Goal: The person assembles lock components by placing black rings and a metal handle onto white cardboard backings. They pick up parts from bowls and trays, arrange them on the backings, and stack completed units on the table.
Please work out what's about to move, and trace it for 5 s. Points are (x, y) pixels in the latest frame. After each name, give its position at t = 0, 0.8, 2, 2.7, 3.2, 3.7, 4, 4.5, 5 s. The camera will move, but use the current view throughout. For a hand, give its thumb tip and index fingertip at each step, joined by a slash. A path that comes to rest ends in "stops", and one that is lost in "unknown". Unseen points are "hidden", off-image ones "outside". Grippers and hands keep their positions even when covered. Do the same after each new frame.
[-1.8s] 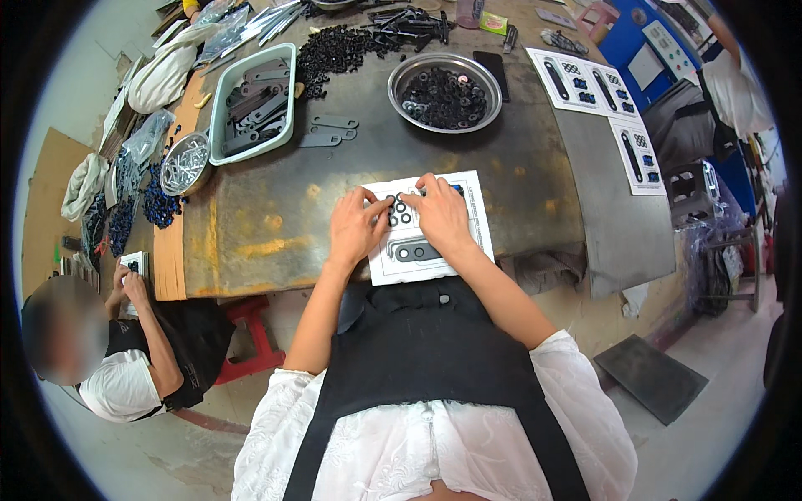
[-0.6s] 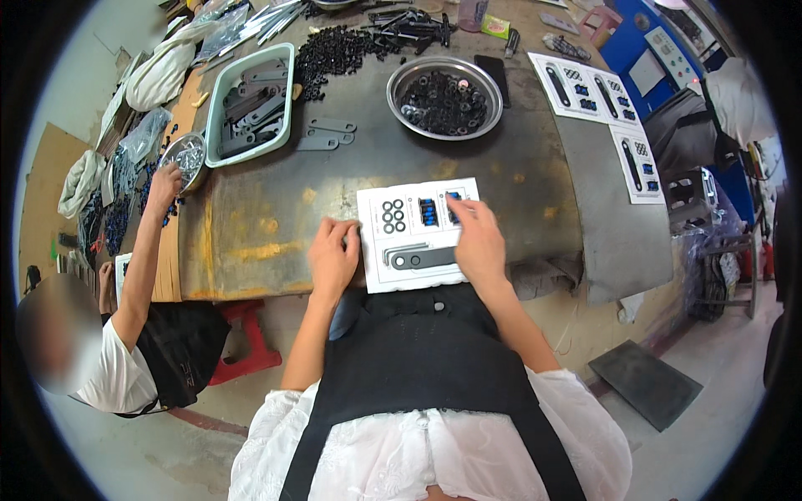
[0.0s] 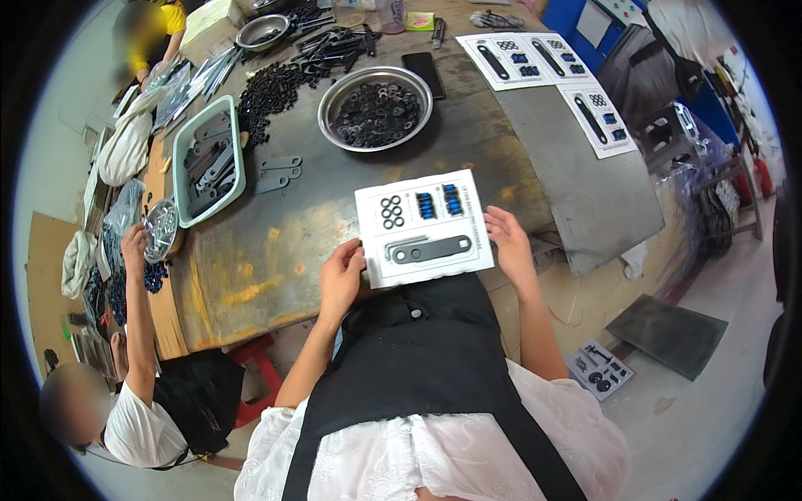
white cardboard backing with hardware: (422, 229) (540, 174) (549, 131) stops
white cardboard backing with hardware: hidden hidden hidden hidden hidden hidden hidden (165, 290) (172, 318)
left hand: (359, 251)/(357, 241) (492, 138)/(489, 133) (499, 141)/(491, 118) (503, 147)/(494, 117) unknown
right hand: (493, 229)/(489, 210) (577, 225)/(577, 210) (551, 191)/(561, 170) (554, 189)/(562, 177) (556, 192)/(563, 177) (556, 190)/(564, 176) (555, 188)/(564, 174) (557, 189)/(567, 175) (558, 182)/(564, 168)

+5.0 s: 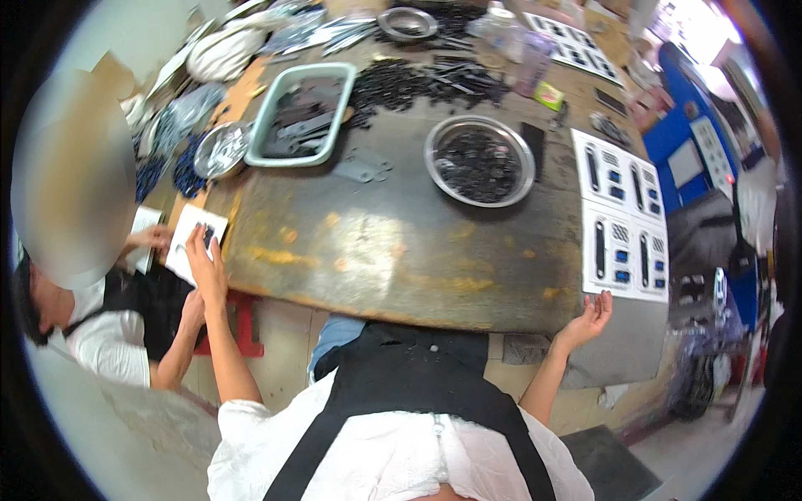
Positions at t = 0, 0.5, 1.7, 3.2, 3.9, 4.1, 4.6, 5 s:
white cardboard backing with hardware: (197, 244) (201, 251) (367, 277) (410, 280) stops
flat dark metal handle: (352, 173) (352, 173) (352, 173) (299, 235) (303, 244) (306, 244) (305, 242) (340, 257)
flat dark metal handle: (365, 168) (365, 168) (365, 168) (360, 165) (360, 188) (396, 279) (415, 310) (410, 306)
left hand: (213, 241)/(203, 227) (196, 281)/(183, 274) (344, 341)/(330, 309) (280, 231)/(277, 222) (284, 246)/(282, 236) (285, 245)/(284, 234) (281, 241)/(281, 232) (311, 253)/(315, 243)
right hand: (590, 300)/(601, 291) (489, 272)/(482, 267) (414, 321)/(404, 330) (357, 172)/(358, 153) (373, 192)/(374, 185) (405, 278)/(401, 268) (438, 323)/(442, 305) (429, 310)/(437, 285)

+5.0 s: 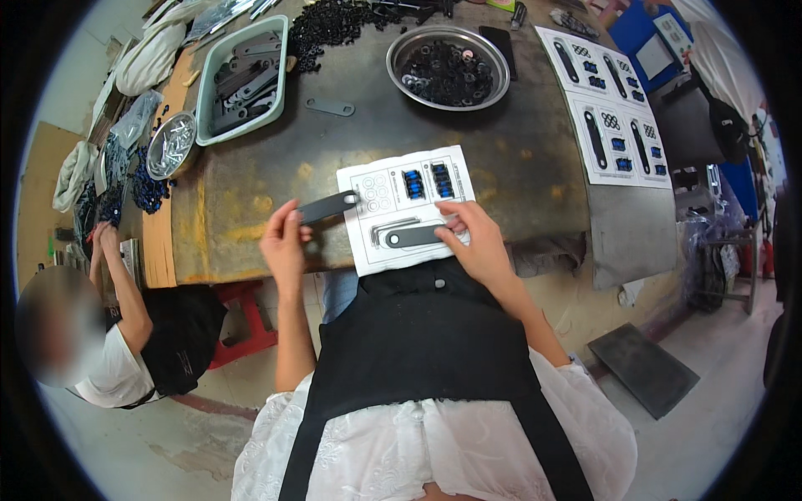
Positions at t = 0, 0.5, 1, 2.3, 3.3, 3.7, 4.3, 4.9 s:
flat dark metal handle: (326, 207) (457, 234) (436, 241) (414, 237) stops
flat dark metal handle: (417, 235) (415, 237) (409, 240) (397, 239) stops
bunch of black rings: hidden hidden hidden hidden (381, 141) (378, 180) (381, 185) (383, 192)
left hand: (294, 213)/(296, 200) (379, 217)/(383, 206) (387, 252)/(388, 245) (368, 244)/(367, 236) (329, 248)/(328, 244) (322, 255)/(322, 251) (361, 214)/(371, 195) (364, 227)/(372, 210)
right hand: (438, 235)/(440, 206) (444, 219)/(438, 209) (447, 252)/(446, 228) (448, 166)/(440, 148) (388, 152)/(384, 139) (383, 182)/(375, 170) (392, 202)/(381, 197) (410, 218)/(391, 208)

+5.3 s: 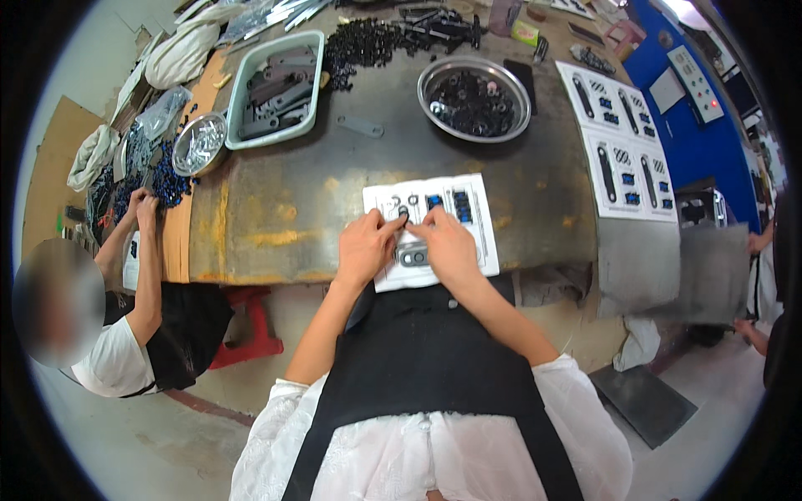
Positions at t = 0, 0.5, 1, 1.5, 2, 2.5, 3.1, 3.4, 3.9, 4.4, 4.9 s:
white cardboard backing with hardware: (430, 232) (430, 232) (430, 232) (430, 232) (430, 232) (430, 232) (430, 232) (428, 231) (484, 237) (569, 280) (607, 288)
bunch of black rings: (405, 210) (401, 211) (397, 217) (404, 211) (403, 211) (401, 213) (675, 245) stops
left hand: (388, 236)/(399, 220) (378, 230)/(391, 218) (370, 218)/(383, 205) (381, 219)/(393, 205) (391, 218)/(401, 210) (392, 238)/(405, 227) (349, 239)/(351, 219) (370, 292)/(364, 264) (410, 280)/(415, 247) (513, 274)/(527, 249) (570, 268)/(581, 249)
right hand: (423, 238)/(412, 228) (420, 224)/(406, 215) (409, 210)/(397, 205) (422, 199)/(413, 194) (416, 194)/(417, 192) (417, 198)/(414, 190) (482, 127)/(491, 103) (488, 256)/(497, 232) (533, 283)/(543, 255) (574, 341)/(594, 322) (596, 348)/(615, 335)

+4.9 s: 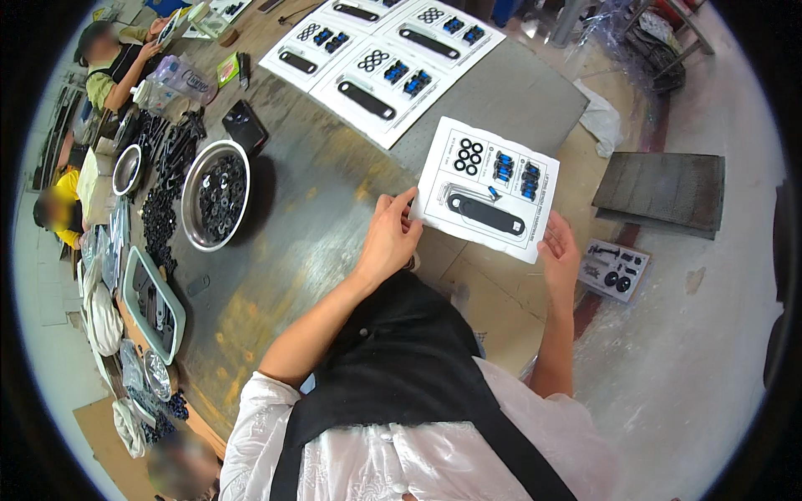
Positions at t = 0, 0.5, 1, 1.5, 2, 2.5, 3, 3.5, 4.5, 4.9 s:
white cardboard backing with hardware: (485, 189) (516, 148) (533, 108) (529, 100) (519, 106) (522, 97) (531, 98) (535, 97) (531, 98) (526, 96)
left hand: (415, 223)/(412, 192) (449, 157)/(443, 133) (491, 121)/(478, 93) (491, 130)/(482, 97) (483, 128)/(476, 97) (477, 126)/(473, 96) (490, 126)/(483, 97) (498, 127)/(487, 96) (479, 123)/(475, 95) (468, 121)/(467, 91)
right hand: (539, 246)/(549, 213) (554, 212)/(568, 187) (563, 167)/(577, 151) (563, 157)/(575, 142) (586, 105)/(556, 95) (576, 173)/(571, 154) (552, 151)/(572, 145) (561, 149)/(577, 141) (546, 146)/(560, 137) (555, 160)/(570, 150)

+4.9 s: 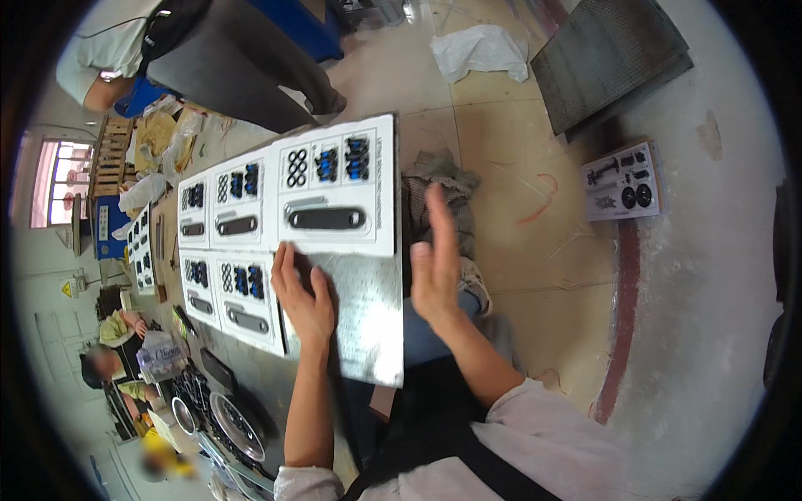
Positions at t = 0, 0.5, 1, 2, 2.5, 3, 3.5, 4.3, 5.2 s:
black bolt with blue band: hidden hidden hidden hidden (483, 128) (337, 147) (341, 147) (330, 162) (314, 169)
left hand: (313, 272)/(288, 246) (308, 283)/(274, 264) (280, 332)/(242, 318) (318, 284)/(285, 260) (324, 281)/(290, 251) (327, 272)/(293, 246) (330, 271)/(295, 246) (335, 269)/(299, 244) (339, 269)/(304, 244)
right hand: (418, 231)/(431, 190) (443, 184)/(446, 175) (451, 194)/(449, 184) (476, 207)/(480, 204) (481, 137)/(483, 130) (335, 140)/(334, 135) (345, 135)/(338, 132) (324, 155)/(320, 156) (327, 182)/(315, 182)

